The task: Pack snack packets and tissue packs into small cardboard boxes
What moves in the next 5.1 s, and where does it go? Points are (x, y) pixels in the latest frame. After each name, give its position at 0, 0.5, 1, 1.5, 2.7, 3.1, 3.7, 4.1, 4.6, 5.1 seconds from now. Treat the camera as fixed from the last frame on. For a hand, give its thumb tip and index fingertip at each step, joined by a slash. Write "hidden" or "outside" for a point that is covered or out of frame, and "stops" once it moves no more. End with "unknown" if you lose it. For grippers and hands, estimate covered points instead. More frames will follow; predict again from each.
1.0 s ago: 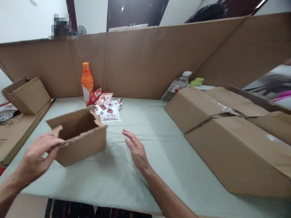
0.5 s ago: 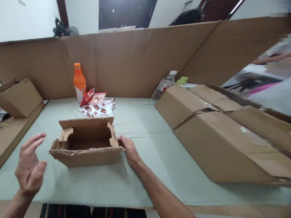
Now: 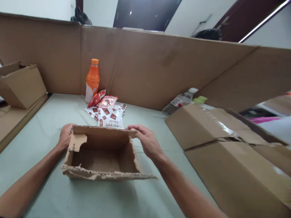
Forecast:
large red snack packet: (96, 98) (96, 99) (145, 147) (150, 150) (147, 160) stops
white Super Meal pouch: (110, 118) (110, 118) (110, 118) (110, 118) (111, 121) (90, 125) (91, 127) (90, 128) (89, 129) (88, 127)
white Super Meal pouch: (93, 112) (93, 112) (93, 112) (93, 112) (93, 112) (93, 112) (98, 112) (96, 115) (90, 121) (89, 121)
left hand: (78, 126)/(76, 122) (76, 134)/(80, 131) unknown
right hand: (129, 129)/(127, 130) (95, 99)/(95, 101) (161, 155)/(158, 151) (143, 142)/(144, 143) (114, 119)/(117, 117) (96, 121)/(99, 124) (106, 112)/(103, 107) (103, 114)/(102, 114) (96, 117)/(96, 120) (94, 131)/(95, 127)

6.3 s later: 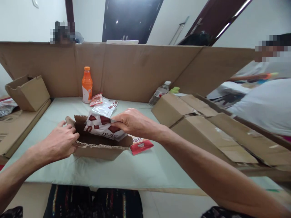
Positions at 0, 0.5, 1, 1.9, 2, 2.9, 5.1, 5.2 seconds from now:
small taped cardboard box: (100, 140) (99, 142) (98, 144) (101, 145) (102, 145) (104, 149) stops
large red snack packet: (140, 143) (140, 143) (136, 136) (91, 136) (95, 143) (101, 140) stops
white Super Meal pouch: (104, 127) (94, 147) (103, 148) stops
white Super Meal pouch: (105, 109) (105, 109) (105, 109) (105, 109) (105, 109) (105, 109) (101, 129) (99, 129)
left hand: (75, 146)/(74, 147) (83, 154)/(83, 152) (76, 156)/(82, 167) (78, 156)/(89, 157) (76, 157)/(85, 159) (80, 169)/(88, 158) (107, 151)/(105, 147) unknown
right hand: (113, 124)/(122, 129) (103, 148)/(100, 153) (137, 132)/(143, 131) (109, 134)/(103, 136) (110, 139)/(106, 142) (112, 108)/(110, 106) (113, 134)/(110, 133) (113, 132)/(110, 132)

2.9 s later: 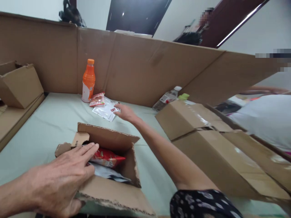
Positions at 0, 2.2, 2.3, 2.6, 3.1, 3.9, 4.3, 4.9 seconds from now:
small taped cardboard box: (107, 167) (106, 161) (106, 162) (105, 163) (103, 163) (107, 162) (108, 166) (104, 160)
white Super Meal pouch: (106, 111) (104, 140) (102, 139) (100, 140) (102, 139) (95, 148) (102, 149) (102, 149)
left hand: (76, 200)/(87, 182) (113, 174)/(107, 163) unknown
right hand: (116, 111)/(113, 108) (119, 148)/(115, 145) (119, 145)/(115, 144) (117, 148)/(113, 145) (120, 149)/(115, 145) (108, 156)/(108, 157) (120, 151)/(120, 155) (122, 160)/(113, 157)

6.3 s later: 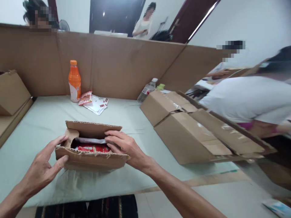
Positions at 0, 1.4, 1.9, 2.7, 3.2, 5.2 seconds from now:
small taped cardboard box: (92, 147) (89, 145) (140, 115) (144, 110) stops
small pink snack packet: (85, 98) (85, 98) (85, 98) (85, 98) (85, 98) (130, 138)
left hand: (65, 155)/(66, 136) (66, 148)/(73, 141) (86, 148)/(87, 139) (60, 147)/(61, 135) (13, 88)/(7, 89) unknown
right hand: (109, 141)/(104, 142) (104, 169)/(91, 146) (141, 120)/(143, 111) (103, 142)/(102, 135) (97, 142)/(96, 134) (120, 129)/(123, 131)

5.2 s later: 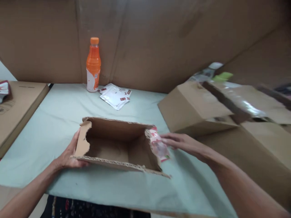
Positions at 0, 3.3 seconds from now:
small pink snack packet: (158, 144) (105, 146)
right hand: (144, 130)/(148, 132) (119, 100)/(122, 93)

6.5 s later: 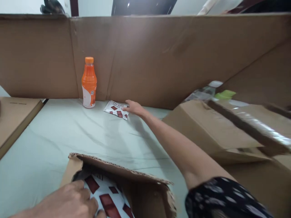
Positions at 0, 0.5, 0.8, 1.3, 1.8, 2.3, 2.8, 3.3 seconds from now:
small plain cardboard box: (123, 191) (129, 211) (123, 206) (119, 205) (112, 210) (109, 195) (99, 189) outside
white Super Meal pouch: (107, 197) (109, 199) (108, 209) (109, 217) outside hidden hidden hidden
white Super Meal pouch: (117, 110) (123, 120) (190, 115) (98, 184) (104, 204) hidden hidden hidden
left hand: outside outside outside outside outside/(62, 185) (70, 190)/(66, 162) (64, 187)/(73, 171) outside/(169, 170)
right hand: (122, 107)/(124, 103) (125, 121)/(129, 118) (181, 135)/(188, 131) (115, 190)/(110, 196) outside (177, 206)/(165, 162) outside/(114, 180) outside

